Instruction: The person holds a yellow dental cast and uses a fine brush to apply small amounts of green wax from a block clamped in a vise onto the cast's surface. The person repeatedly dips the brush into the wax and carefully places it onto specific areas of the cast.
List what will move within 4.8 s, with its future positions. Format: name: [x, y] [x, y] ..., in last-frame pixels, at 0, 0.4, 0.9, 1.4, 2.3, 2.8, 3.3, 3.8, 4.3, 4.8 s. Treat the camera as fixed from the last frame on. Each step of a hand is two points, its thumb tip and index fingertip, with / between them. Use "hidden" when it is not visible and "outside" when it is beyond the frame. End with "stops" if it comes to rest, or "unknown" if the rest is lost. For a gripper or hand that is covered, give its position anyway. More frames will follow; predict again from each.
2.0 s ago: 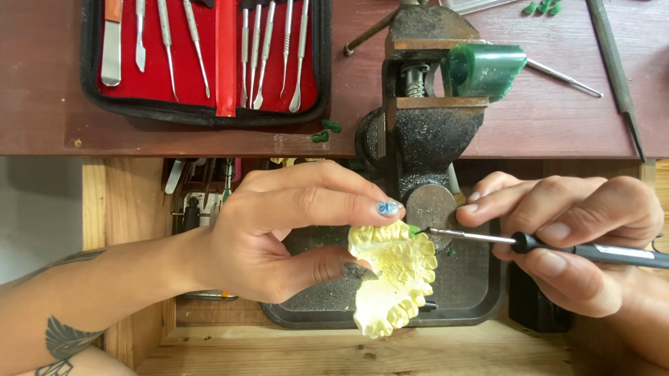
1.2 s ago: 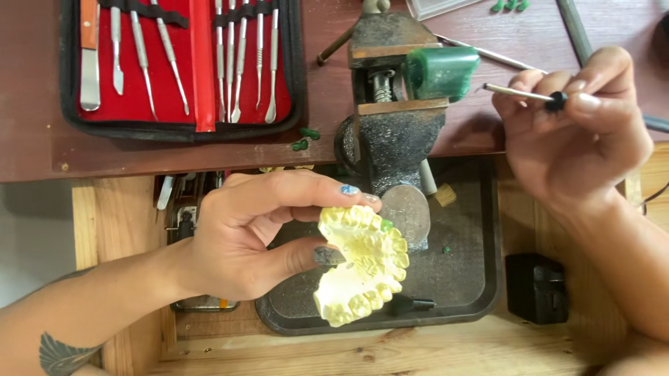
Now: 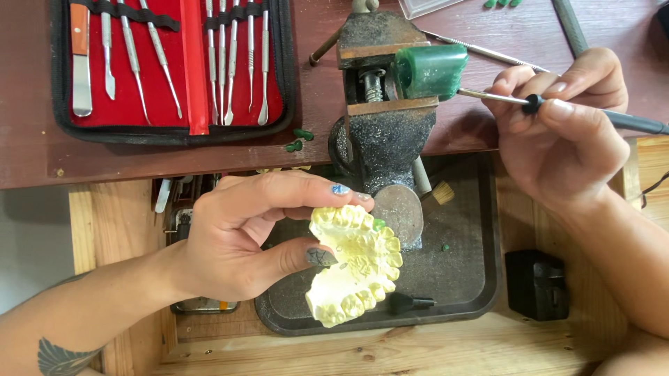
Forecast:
black-handled wax pen with fine metal tip: [544, 106] [544, 106] [545, 105] [544, 106] [506, 236] [500, 234] stops
right hand: [551, 117]/[560, 104] [550, 117]/[561, 102] [550, 116]/[561, 104] [548, 119]/[561, 103] [512, 256]/[533, 233] [506, 255]/[526, 234] stops

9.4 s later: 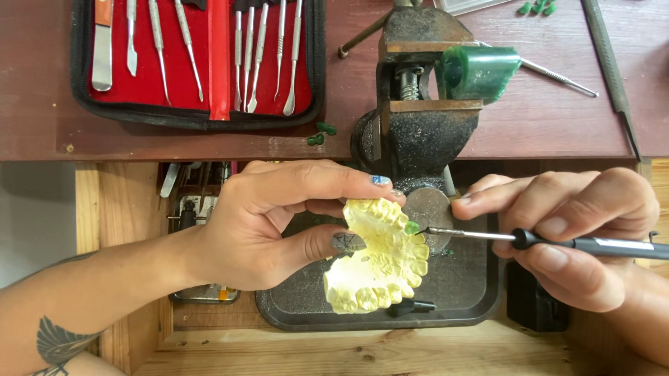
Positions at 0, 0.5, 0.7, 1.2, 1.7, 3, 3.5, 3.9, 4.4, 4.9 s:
black-handled wax pen with fine metal tip: [534, 240] [532, 240] [534, 240] [533, 241] [535, 240] [535, 231] [605, 168] [593, 120] [582, 118] [581, 118]
right hand: [539, 256]/[564, 240] [539, 255]/[560, 242] [541, 255]/[565, 240] [541, 257]/[565, 242] [541, 257]/[565, 242] [550, 252]/[559, 230] [613, 182]/[619, 167] [598, 131]/[604, 119] [587, 132]/[597, 116] [586, 129]/[596, 116]

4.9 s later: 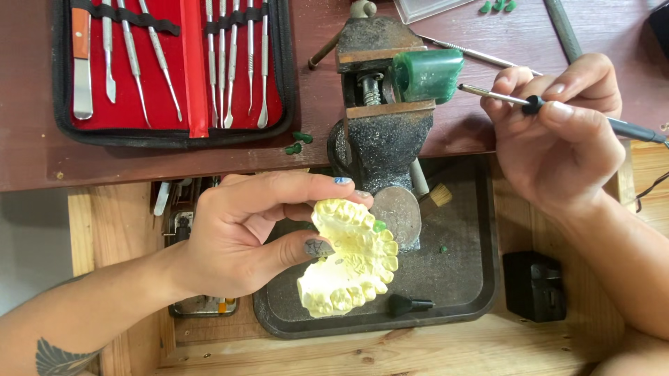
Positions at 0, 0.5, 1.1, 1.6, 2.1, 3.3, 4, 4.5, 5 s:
black-handled wax pen with fine metal tip: [542, 108] [543, 107] [544, 106] [549, 107] [505, 241] [496, 242] stops
right hand: [548, 118]/[556, 105] [549, 115]/[557, 104] [549, 116]/[557, 105] [554, 117]/[564, 105] [514, 257]/[529, 238] [504, 258]/[519, 239] stops

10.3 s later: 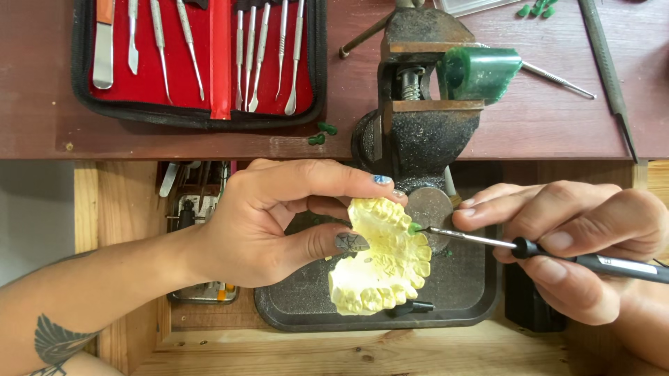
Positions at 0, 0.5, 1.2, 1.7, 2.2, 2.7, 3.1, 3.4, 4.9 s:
yellow dental cast: [385, 256] [385, 256] [384, 256] [384, 256] [383, 256] [385, 265] [392, 275] [395, 281] [391, 272]
black-handled wax pen with fine metal tip: [535, 251] [537, 246] [536, 245] [535, 244] [536, 242] [594, 131] [585, 123] [587, 119] [580, 116]
left hand: [353, 246]/[381, 193] [353, 246]/[378, 193] [353, 246]/[378, 193] [355, 245]/[380, 195] [353, 245]/[378, 195] [360, 257]/[377, 207] [355, 265]/[375, 235] [356, 272]/[375, 237] [355, 263]/[377, 208]
right hand: [542, 266]/[564, 252] [544, 263]/[566, 245] [543, 262]/[564, 244] [540, 258]/[567, 244] [544, 261]/[565, 242] [606, 139]/[610, 132] [597, 135]/[594, 124] [597, 129]/[597, 119] [586, 125]/[591, 117]

